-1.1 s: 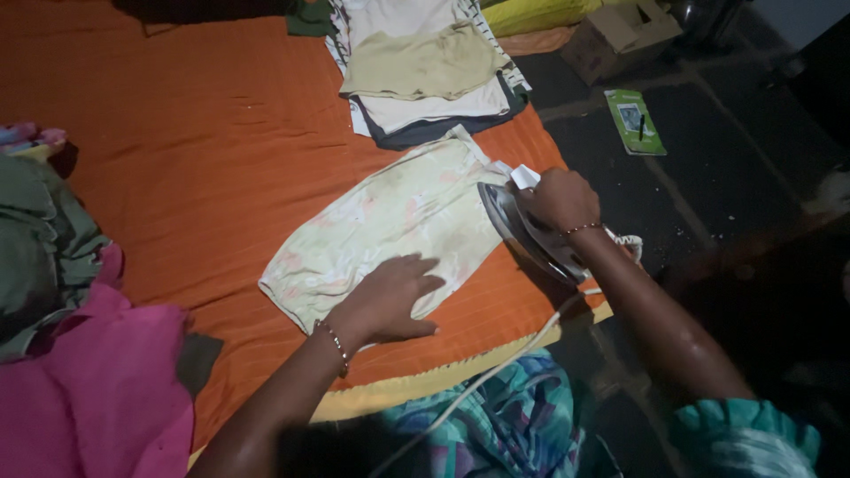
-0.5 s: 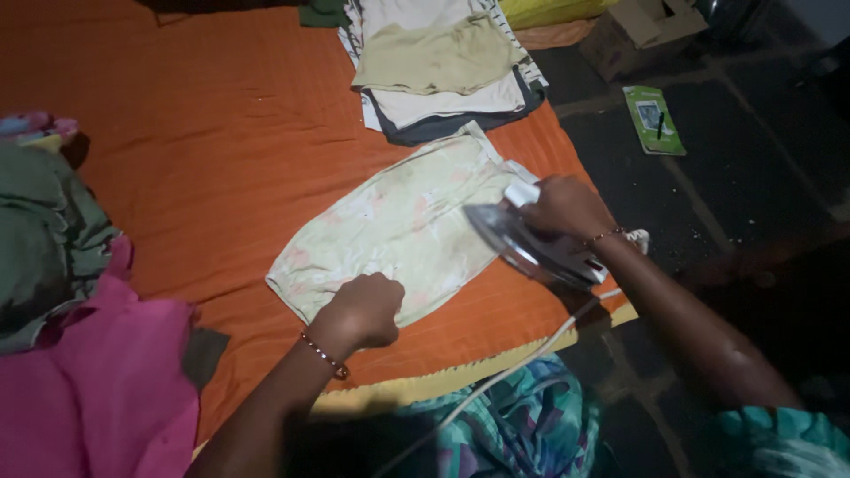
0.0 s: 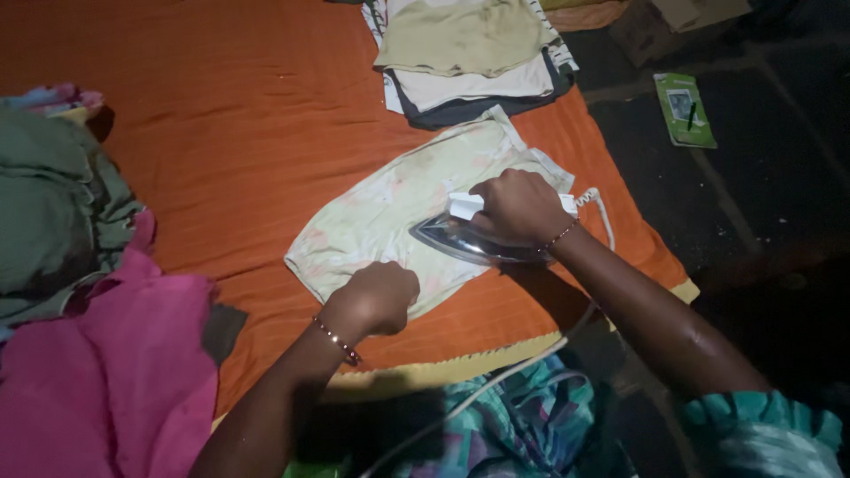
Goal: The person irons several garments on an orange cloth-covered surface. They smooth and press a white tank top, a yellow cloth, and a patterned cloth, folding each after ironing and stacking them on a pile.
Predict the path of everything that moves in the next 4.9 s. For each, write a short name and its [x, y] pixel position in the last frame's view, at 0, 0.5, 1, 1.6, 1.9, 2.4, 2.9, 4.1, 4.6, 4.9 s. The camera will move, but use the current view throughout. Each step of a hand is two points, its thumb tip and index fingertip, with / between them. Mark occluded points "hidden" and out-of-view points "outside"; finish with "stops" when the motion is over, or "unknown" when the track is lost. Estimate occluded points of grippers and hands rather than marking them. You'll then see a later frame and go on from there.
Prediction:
white electric iron: [486, 234] [465, 264] [440, 276] [471, 257] [529, 236] [556, 218] [597, 191] [617, 206] stops
pale floral patterned garment: [422, 210] [417, 216] [424, 221] [421, 214] [421, 214] [421, 214] [421, 214] [427, 206] [398, 203] [389, 204]
left hand: [387, 311]/[397, 308] [389, 326]/[388, 318] [358, 246]/[352, 253] [404, 207]/[388, 171] [465, 270]/[455, 211] [462, 280]/[461, 233] [460, 280]/[460, 235] [380, 278]/[385, 265] [306, 239]/[312, 237] [307, 227]/[300, 223]
right hand: [478, 217]/[476, 199] [440, 266]/[449, 246] [414, 288]/[425, 259] [453, 246]/[460, 227] [498, 209]/[517, 202] [535, 179]/[567, 183] [573, 152]/[602, 156] [536, 206]/[543, 200] [487, 118]/[482, 109] [470, 128]/[466, 121]

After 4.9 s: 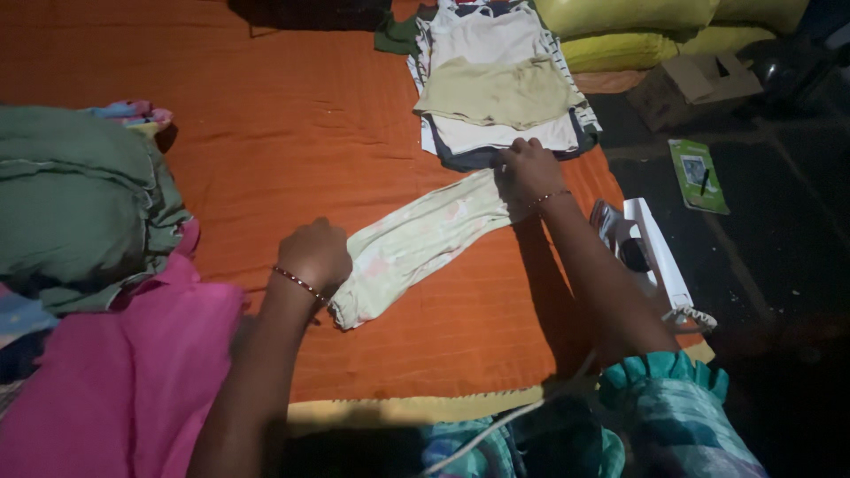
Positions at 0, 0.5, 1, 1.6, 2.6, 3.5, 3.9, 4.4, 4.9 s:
white electric iron: [643, 259] [643, 259] [643, 259] [643, 259] [631, 261] [433, 264] [418, 252] [416, 275] [470, 267]
pale floral patterned garment: [425, 239] [431, 226] [448, 226] [448, 243] stops
left hand: [344, 253]/[338, 248] [344, 257]/[333, 244] [317, 229]/[310, 221] [344, 280]/[345, 265] [306, 232]/[309, 222] [357, 308]/[332, 210] stops
right hand: [504, 174]/[500, 167] [539, 161]/[537, 156] [588, 183]/[587, 177] [547, 238]/[545, 233] [620, 215]/[657, 205] [394, 251]/[429, 240] [374, 223]/[407, 216] [365, 255]/[402, 247] [427, 224]/[466, 233]

